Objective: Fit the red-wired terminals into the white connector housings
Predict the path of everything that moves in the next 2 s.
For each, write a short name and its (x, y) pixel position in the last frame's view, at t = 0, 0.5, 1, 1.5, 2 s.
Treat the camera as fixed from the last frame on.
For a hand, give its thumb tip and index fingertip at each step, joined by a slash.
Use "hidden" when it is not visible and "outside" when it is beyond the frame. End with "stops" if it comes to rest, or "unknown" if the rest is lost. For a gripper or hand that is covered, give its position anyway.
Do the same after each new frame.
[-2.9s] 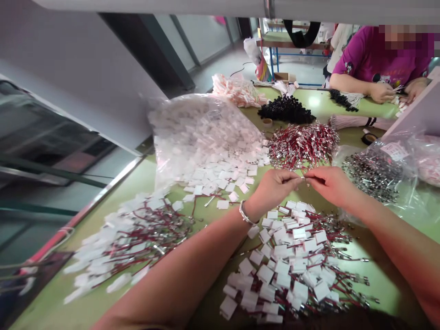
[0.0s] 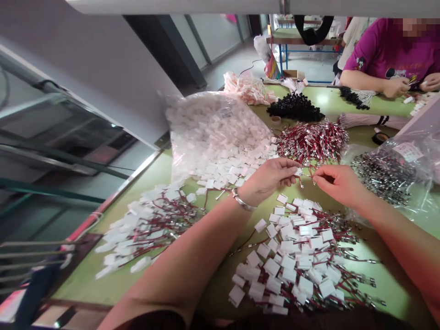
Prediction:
left hand: (297, 170)/(300, 169) (298, 173)/(302, 166) (298, 170)/(301, 159) (300, 171)/(302, 166) (300, 172)/(302, 167)

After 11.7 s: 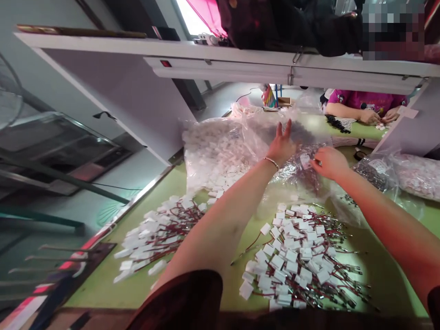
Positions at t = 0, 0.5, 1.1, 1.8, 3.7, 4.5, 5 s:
clear plastic bag: (292, 154) (292, 161) (291, 153) (278, 145) (256, 150) (279, 165) (290, 165)
bunch of red wires with white connectors: (302, 229) (302, 229) (302, 229) (302, 229) (315, 182) hidden hidden
left hand: (299, 143)/(289, 124) (302, 200)/(299, 191) (288, 176)/(289, 181) (279, 160)/(282, 164) (279, 171)/(279, 176) (281, 158)/(281, 160) (278, 157)/(277, 158)
right hand: (313, 160)/(313, 156) (306, 153)/(309, 142) (316, 150)/(312, 149) (306, 198)/(308, 201) (318, 192)/(314, 179) unknown

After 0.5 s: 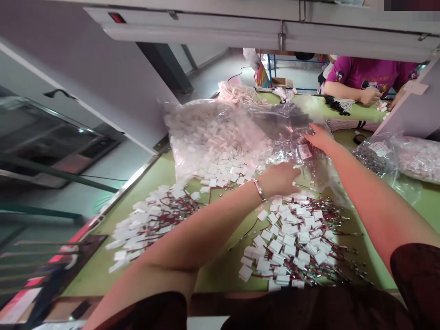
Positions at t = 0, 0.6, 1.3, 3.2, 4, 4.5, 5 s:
clear plastic bag: (289, 147) (288, 138) (273, 129) (248, 133) (273, 150) (286, 150) (283, 151)
bunch of red wires with white connectors: (299, 220) (299, 220) (299, 220) (313, 168) hidden hidden hidden
bunch of red wires with white connectors: (289, 252) (289, 252) (289, 252) (289, 252) (289, 252) (285, 247) (279, 235)
left hand: (300, 187)/(296, 177) (285, 162)/(286, 167) (275, 145)/(278, 149) (275, 157)/(275, 162) (277, 142)/(276, 144) (273, 142)/(272, 142) (274, 143)/(273, 144)
right hand: (304, 137)/(307, 126) (314, 134)/(310, 133) (304, 184)/(305, 187) (317, 178)/(312, 165) unknown

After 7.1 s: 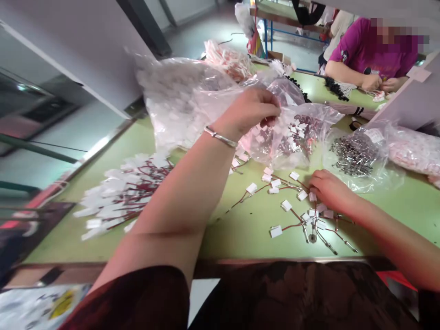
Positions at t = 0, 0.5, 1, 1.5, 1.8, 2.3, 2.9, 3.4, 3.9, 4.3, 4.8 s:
small bunch of wired white connectors: (316, 216) (316, 216) (316, 216) (316, 216) (316, 216) (316, 216) (309, 215) (302, 149) (280, 133) hidden hidden
pair of wired white connectors: (252, 189) (252, 188) (255, 194) (245, 198) (314, 156) (293, 133) hidden hidden hidden hidden hidden
left hand: (279, 114)/(281, 114) (259, 198)/(243, 191) (236, 203)/(245, 201) (233, 210)/(239, 214) (312, 169)/(310, 165) (287, 130)/(287, 134) (286, 198)/(300, 195) (271, 172)/(272, 176) (285, 195)/(289, 176) (276, 194)/(278, 191) (273, 217)/(278, 216)
right hand: (312, 189)/(310, 192) (283, 195)/(293, 185) (297, 194)/(295, 195) (315, 165)/(319, 173) (307, 140)/(305, 144) (317, 242)/(321, 197) (324, 218)/(313, 209) (303, 153)/(300, 148) (279, 134)/(276, 138) (354, 231)/(352, 230) (309, 190)/(298, 189)

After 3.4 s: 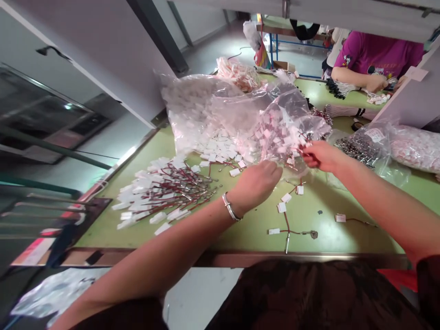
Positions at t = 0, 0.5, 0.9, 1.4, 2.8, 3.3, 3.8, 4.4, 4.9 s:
clear plastic bag: (276, 126) (276, 126) (276, 126) (276, 126) (277, 117) (280, 125) (270, 123) (253, 134) (253, 134)
small bunch of wired white connectors: (302, 149) (281, 136) hidden hidden hidden hidden hidden hidden hidden
fanned pile of wired white connectors: (164, 191) (164, 191) (164, 191) (164, 191) (164, 191) (164, 191) (164, 191) (167, 194) (152, 199)
left hand: (272, 171)/(274, 176) (287, 193)/(291, 176) (278, 193)/(281, 190) (275, 214)/(281, 213) (275, 139)/(272, 125) unknown
right hand: (303, 153)/(300, 149) (281, 137)/(278, 140) (356, 229)/(354, 229) (310, 189)/(300, 188) (291, 127)/(291, 124) (284, 136)/(283, 134) (253, 153)/(247, 154) (124, 192)/(159, 161) (161, 221)/(137, 191)

